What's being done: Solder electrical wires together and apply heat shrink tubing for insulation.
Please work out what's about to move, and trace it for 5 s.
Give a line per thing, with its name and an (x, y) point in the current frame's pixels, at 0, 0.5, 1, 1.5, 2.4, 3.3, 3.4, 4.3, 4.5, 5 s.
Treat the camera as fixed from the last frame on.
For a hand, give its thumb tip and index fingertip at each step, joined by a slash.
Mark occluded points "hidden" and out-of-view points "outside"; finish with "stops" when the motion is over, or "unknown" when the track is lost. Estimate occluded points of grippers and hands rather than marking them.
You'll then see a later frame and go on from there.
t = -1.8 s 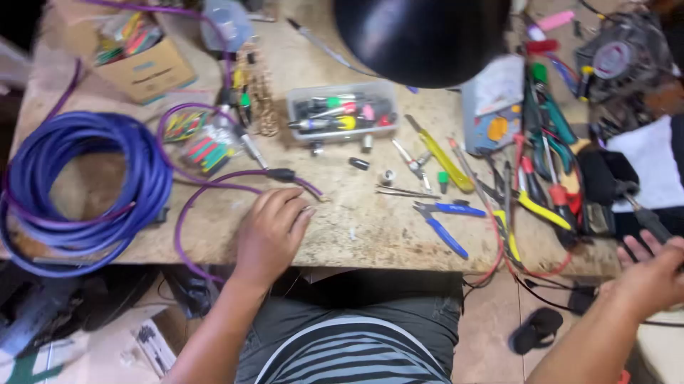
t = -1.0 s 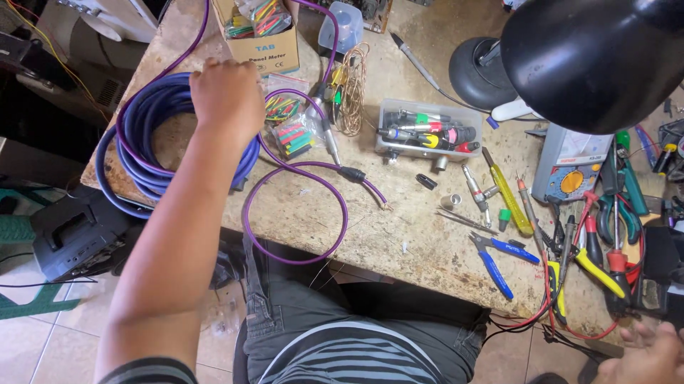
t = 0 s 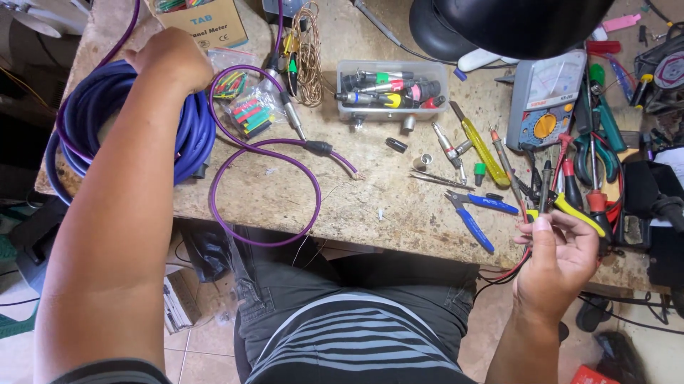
clear zip bag of thin colored heat shrink tubes: (229, 81) (203, 20) (344, 165) (361, 181) (398, 203) (405, 205) (407, 207) (420, 223) (417, 229) (398, 235)
left hand: (201, 73)/(191, 61) (181, 27)/(173, 23) (330, 155)/(331, 153) (364, 197)/(370, 175) (415, 205)/(412, 207) (414, 210)/(411, 211) (411, 209)/(407, 211) (409, 219)/(408, 202) (411, 223)/(409, 208) (387, 229)/(390, 220)
right hand: (545, 220)/(556, 217) (525, 218)/(537, 210) (366, 161)/(372, 135) (403, 174)/(399, 173) (406, 225)/(421, 205) (429, 214)/(436, 203) (436, 212)/(440, 202) (435, 221)/(435, 216) (425, 231)/(424, 226) (399, 234)/(399, 229)

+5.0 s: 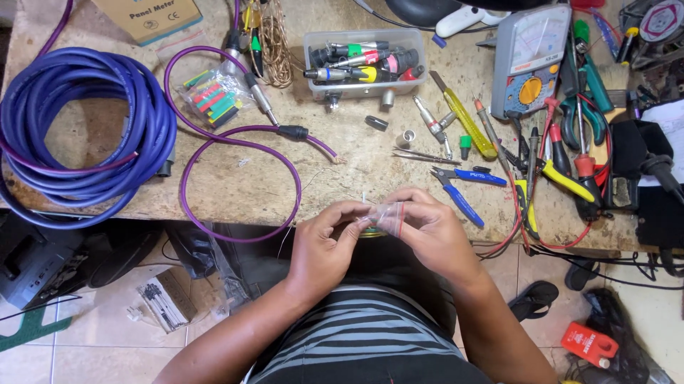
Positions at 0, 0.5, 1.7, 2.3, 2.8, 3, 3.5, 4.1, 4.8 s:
clear zip bag of thin colored heat shrink tubes: (381, 221) (357, 221) (365, 213) (345, 205) (247, 133) (244, 138) stops
blue-handled flush cutters: (460, 187) (460, 187) (460, 187) (460, 187) (460, 187) (460, 187) (457, 187) (394, 205) (391, 212)
small yellow heat shrink tube: hidden hidden hidden hidden (373, 186) (369, 208) (364, 196) (368, 192) (362, 201)
left hand: (367, 217)/(369, 208) (343, 216)/(343, 203) (349, 210)/(344, 207) (348, 217)/(338, 186) (271, 169)/(250, 140) (367, 215)/(371, 208) (363, 203)/(361, 192) (362, 196)/(364, 191) (360, 206)/(362, 195)
right hand: (380, 221)/(380, 216) (352, 221)/(355, 216) (365, 212)/(367, 210) (347, 209)/(348, 199) (382, 184)/(382, 181) (372, 208)/(371, 205) (449, 200)/(465, 196) (397, 222)/(402, 220) (392, 225)/(401, 220)

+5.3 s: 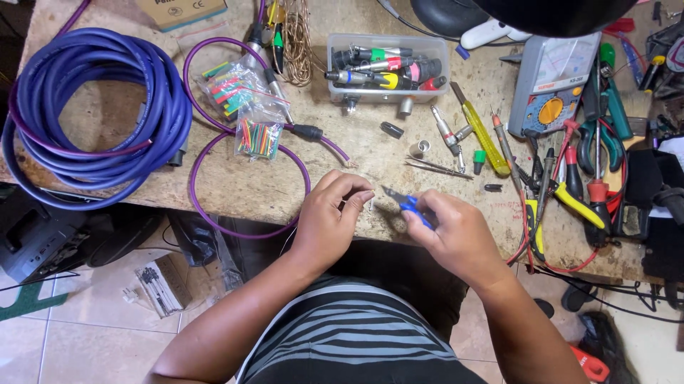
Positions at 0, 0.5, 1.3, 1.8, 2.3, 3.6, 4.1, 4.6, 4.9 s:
blue-handled flush cutters: (409, 206) (443, 176) stops
small yellow heat shrink tube: (372, 204) (375, 201) (384, 181) (388, 170) (368, 159) (364, 161) (349, 165) stops
left hand: (369, 188)/(370, 187) (374, 204)/(376, 200) (310, 153)/(318, 141) (338, 166)/(345, 155) stops
right hand: (405, 219)/(419, 213) (378, 211)/(374, 198) (376, 172)/(376, 171) (387, 177)/(390, 167) (374, 161)/(382, 145) (373, 160)/(373, 152) (353, 164)/(355, 163) (358, 166)/(360, 162) (380, 152)/(384, 150)

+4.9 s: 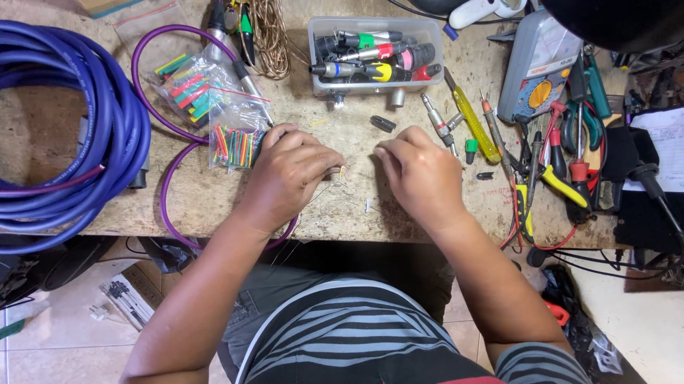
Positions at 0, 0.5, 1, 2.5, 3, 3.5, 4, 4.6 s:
right hand: (379, 152)/(382, 149) (368, 153)/(374, 151) (367, 160)/(374, 153) (366, 160)/(375, 155) (366, 160)/(374, 155) (364, 160)/(374, 156) (365, 164)/(367, 149) (388, 146)/(384, 153)

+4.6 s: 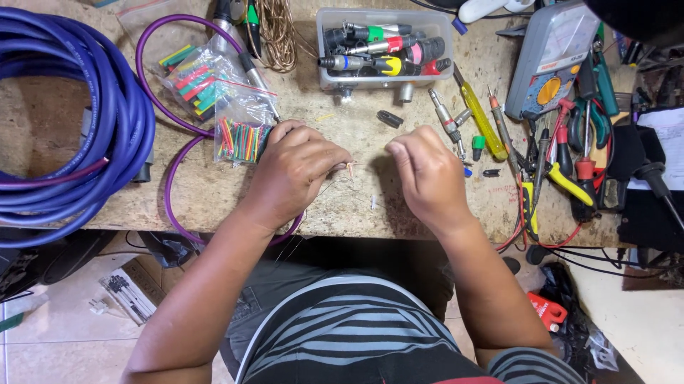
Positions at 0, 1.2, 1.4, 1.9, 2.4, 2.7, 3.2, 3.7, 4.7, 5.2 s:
small yellow heat shrink tube: hidden hidden (371, 161) (368, 160) (366, 161) (365, 161) (366, 162) (360, 163) (346, 180) (346, 180)
left hand: (344, 162)/(348, 159) (345, 165)/(350, 160) (346, 165)/(351, 161) (346, 164)/(350, 161) (347, 164)/(350, 159) (348, 164)/(350, 159) (348, 164)/(350, 159) (349, 163)/(349, 159) (330, 170)/(343, 155) (333, 201)/(332, 194)
right hand: (395, 143)/(390, 149) (385, 157)/(378, 144) (379, 158)/(381, 146) (378, 158)/(390, 153) (376, 157)/(388, 158) (375, 156)/(387, 159) (376, 159)/(387, 161) (363, 171)/(378, 147) (557, 210)/(574, 203) (646, 202)/(648, 196)

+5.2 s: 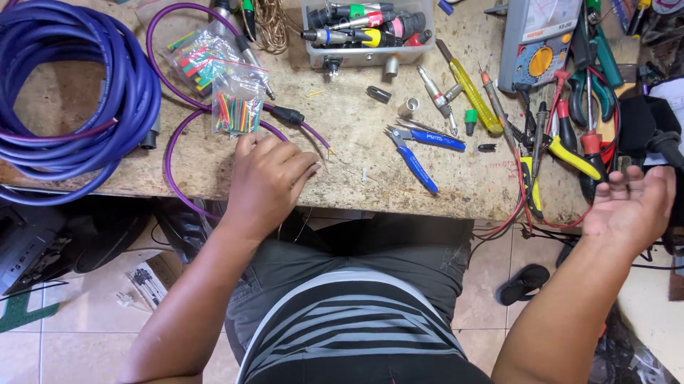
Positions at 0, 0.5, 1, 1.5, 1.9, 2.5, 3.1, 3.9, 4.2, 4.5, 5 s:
black soldering iron: (670, 148) (670, 148) (680, 162) (590, 194) (413, 163) (407, 161) (402, 161) (402, 162) (403, 162) (417, 164) (463, 162)
small yellow heat shrink tube: (332, 151) (332, 151) (332, 151) (340, 132) (345, 116) (347, 113) (344, 111) (345, 111) (345, 111) (345, 113) (344, 117)
thin silver solder wire: (310, 213) (304, 203) (298, 193) (292, 183) (292, 193) (331, 127) (336, 118) (338, 117) (339, 118) (338, 118) (332, 130)
left hand: (316, 167)/(315, 160) (273, 152)/(273, 146) (303, 150)/(301, 147) (318, 119)/(310, 125) (335, 113)/(333, 109) (338, 115)/(335, 113) (337, 115)/(336, 114) (339, 116)/(337, 115) (339, 116)/(338, 114) (334, 115)/(335, 111) (332, 124)/(331, 119)
right hand: (655, 173)/(658, 168) (643, 194)/(652, 190) outside (582, 205)/(603, 202) (418, 161)/(425, 163) (401, 166)/(416, 159) (399, 168)/(412, 160) (399, 168)/(413, 160) (399, 168)/(414, 159) (415, 169)/(428, 162) (463, 170)/(478, 166)

